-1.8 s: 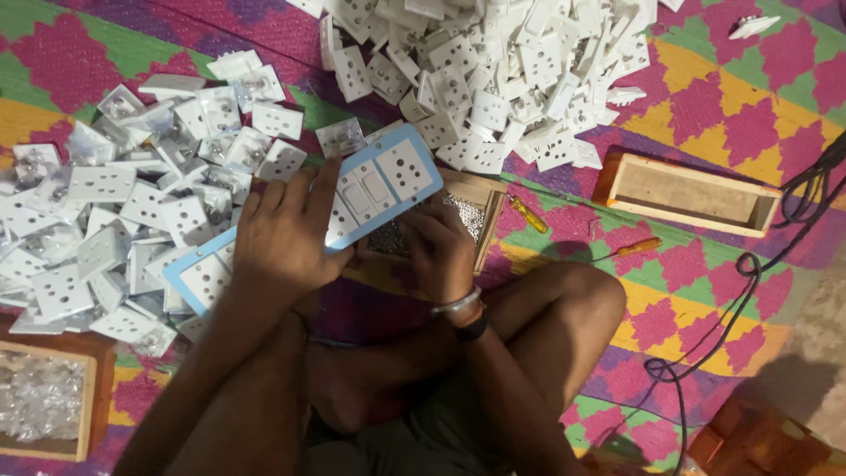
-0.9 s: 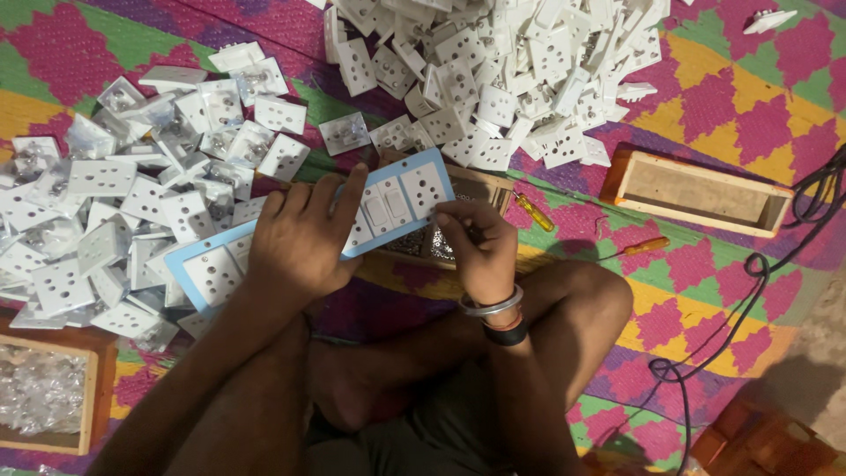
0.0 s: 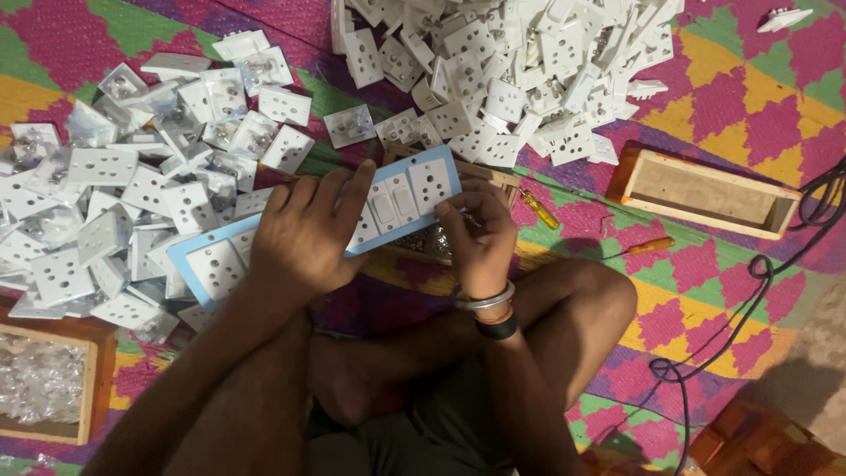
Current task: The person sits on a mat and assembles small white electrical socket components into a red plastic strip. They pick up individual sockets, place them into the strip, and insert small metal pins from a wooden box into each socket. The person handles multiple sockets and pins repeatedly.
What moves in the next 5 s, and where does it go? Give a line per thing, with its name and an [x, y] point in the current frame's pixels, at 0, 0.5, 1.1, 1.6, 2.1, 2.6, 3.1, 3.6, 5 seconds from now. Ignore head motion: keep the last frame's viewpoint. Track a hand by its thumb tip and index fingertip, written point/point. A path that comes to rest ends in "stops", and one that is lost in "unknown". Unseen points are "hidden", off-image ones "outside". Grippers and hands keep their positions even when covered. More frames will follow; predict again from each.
left hand: [369, 247]/[363, 160] [366, 246]/[362, 162] [361, 243]/[361, 163] [356, 228]/[336, 149] [353, 232]/[331, 154] [362, 244]/[386, 170] [367, 231]/[393, 178] [365, 233]/[390, 176] [400, 259]/[442, 220]
right hand: [441, 208]/[447, 205] [435, 212]/[441, 208] [435, 209]/[452, 171] [411, 216]/[416, 208] [416, 224]/[424, 218] [456, 211]/[464, 206] [451, 213]/[463, 217] [452, 214]/[487, 218] [465, 211]/[450, 185]

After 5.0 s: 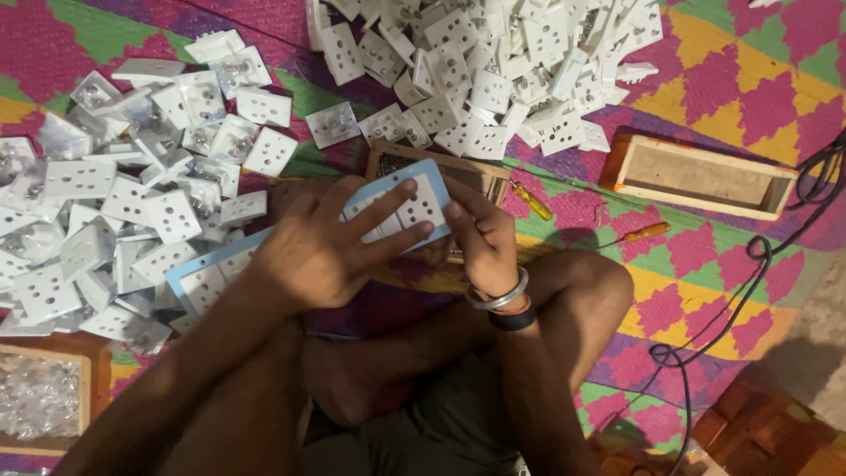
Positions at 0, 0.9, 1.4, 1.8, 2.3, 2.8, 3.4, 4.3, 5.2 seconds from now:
blue switchboard faceplate with sockets: [315, 238] [261, 185] [288, 222] [312, 245] [319, 245] [312, 241] [305, 244] [310, 240] [308, 233]
left hand: [388, 261]/[427, 221] [359, 213]/[353, 178] [304, 187]/[352, 94] [341, 217]/[393, 135] [351, 218]/[397, 140] [334, 209]/[380, 133] [325, 207]/[370, 134] [329, 203]/[371, 132] [312, 192]/[368, 172]
right hand: [454, 209]/[438, 183] [448, 231]/[448, 222] [453, 234]/[452, 225] [452, 182]/[443, 173] [444, 182]/[440, 174] [429, 176]/[438, 165] [420, 172]/[432, 164] [417, 173]/[436, 169] [391, 250]/[421, 171]

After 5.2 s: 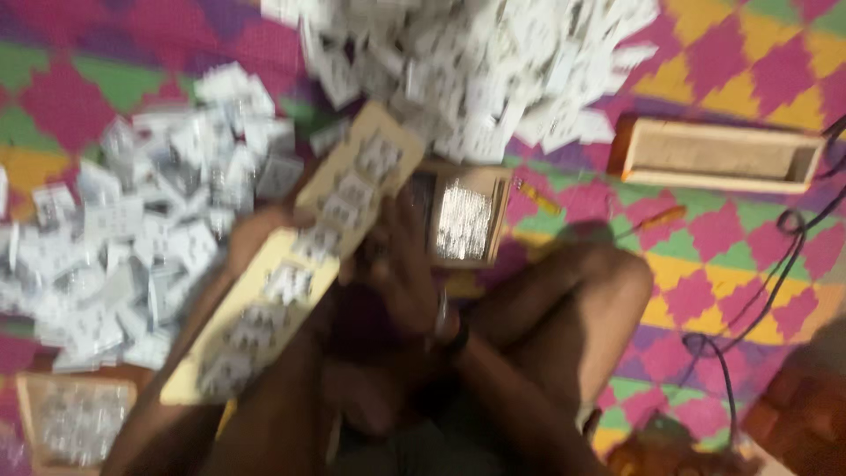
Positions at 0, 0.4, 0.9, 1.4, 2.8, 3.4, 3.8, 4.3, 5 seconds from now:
blue switchboard faceplate with sockets: [299, 259] [299, 281] [297, 267] [300, 269] [305, 296] [307, 297] [311, 298] stops
left hand: [295, 221]/[351, 196] [288, 228]/[345, 197] [292, 235]/[345, 202] [313, 235]/[347, 164] [361, 268]/[405, 183] [364, 269]/[406, 182] [369, 271]/[412, 188] [368, 271]/[410, 192] [369, 276]/[412, 195]
right hand: [372, 266]/[390, 188] [396, 247]/[377, 187] [390, 271]/[398, 193] [447, 255]/[443, 221] [430, 197]/[430, 189] [420, 199]/[431, 195] [431, 193]/[445, 193] [426, 194]/[434, 192] [442, 187]/[458, 195]

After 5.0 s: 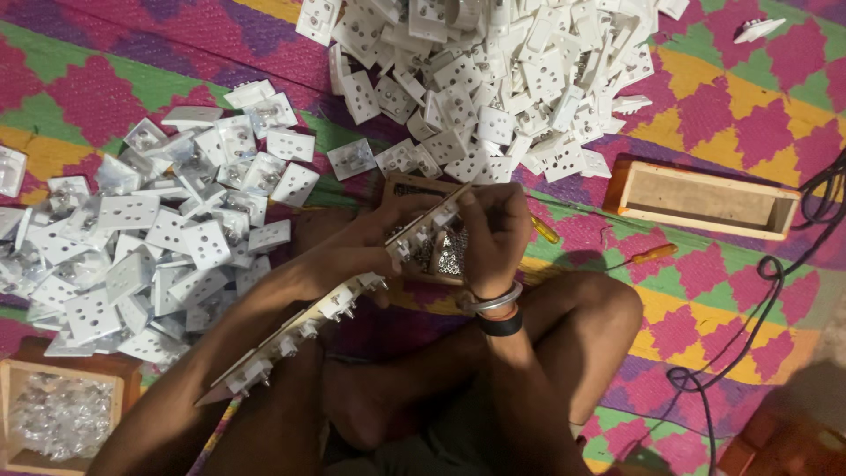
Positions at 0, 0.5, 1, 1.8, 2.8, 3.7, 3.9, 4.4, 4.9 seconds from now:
blue switchboard faceplate with sockets: [333, 294] [335, 292] [334, 301] [337, 299] [342, 241] [693, 207] [747, 206] [710, 205] [675, 197]
long wooden switchboard box: [703, 200] [703, 200] [703, 200] [703, 200] [703, 200] [703, 200] [703, 200] [703, 200] [649, 202]
left hand: [387, 275]/[433, 202] [389, 277]/[434, 204] [389, 278]/[436, 204] [394, 274]/[437, 198] [350, 277]/[336, 181] [411, 272]/[410, 203] [348, 241]/[331, 198] [352, 234]/[343, 203] [332, 263]/[304, 222]
right hand: [461, 197]/[475, 206] [461, 203]/[481, 207] [458, 205]/[479, 211] [476, 198]/[472, 203] [475, 213]/[463, 233] [702, 218]/[716, 176] [724, 231]/[767, 176] [699, 232]/[724, 173] [661, 230]/[687, 155]

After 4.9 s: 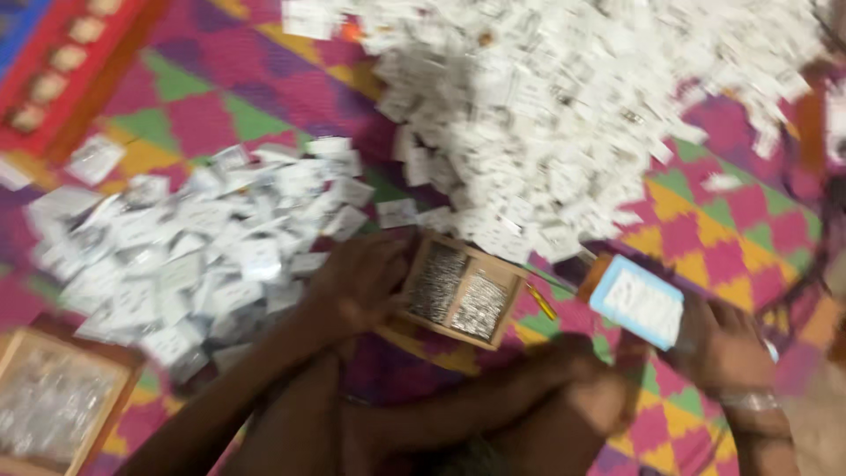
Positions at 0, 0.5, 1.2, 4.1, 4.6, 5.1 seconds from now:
blue switchboard faceplate with sockets: [674, 317] [507, 308] [309, 157] [778, 330] stops
long wooden switchboard box: [654, 315] [496, 321] [343, 180] [759, 335] stops
left hand: [408, 296]/[405, 256] [394, 339]/[412, 255] [292, 264]/[243, 210] unknown
right hand: [661, 343]/[685, 286] [495, 347]/[477, 261] [487, 360]/[508, 327] outside outside outside

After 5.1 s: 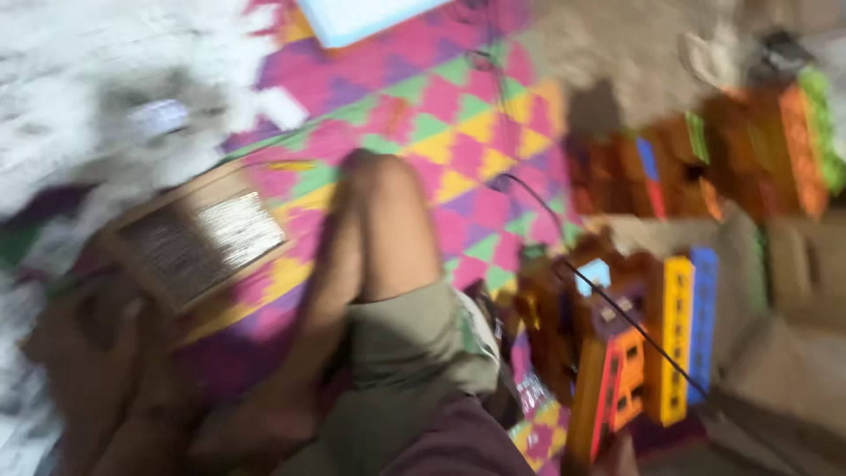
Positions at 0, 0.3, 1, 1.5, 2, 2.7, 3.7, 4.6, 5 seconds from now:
red plastic faceplate strip: [608, 394] [497, 352] [303, 173] [272, 236] [377, 90] [351, 126] [355, 100] [75, 263] [27, 280]
long wooden switchboard box: [586, 397] [476, 366] [288, 206] [257, 217] [366, 104] [350, 137] [346, 149] stops
left hand: [94, 326]/[53, 313] [149, 315]/[97, 291] [312, 327]/[247, 219] [239, 288]/[267, 209] outside/[29, 137] [67, 269]/[60, 250] [41, 287]/[36, 262] outside/[7, 281] outside
right hand: [557, 383]/[594, 372] [488, 359]/[499, 308] [278, 241]/[293, 206] [319, 235]/[259, 193] [388, 144]/[393, 70] [387, 149]/[373, 102] [383, 142]/[346, 78] outside outside

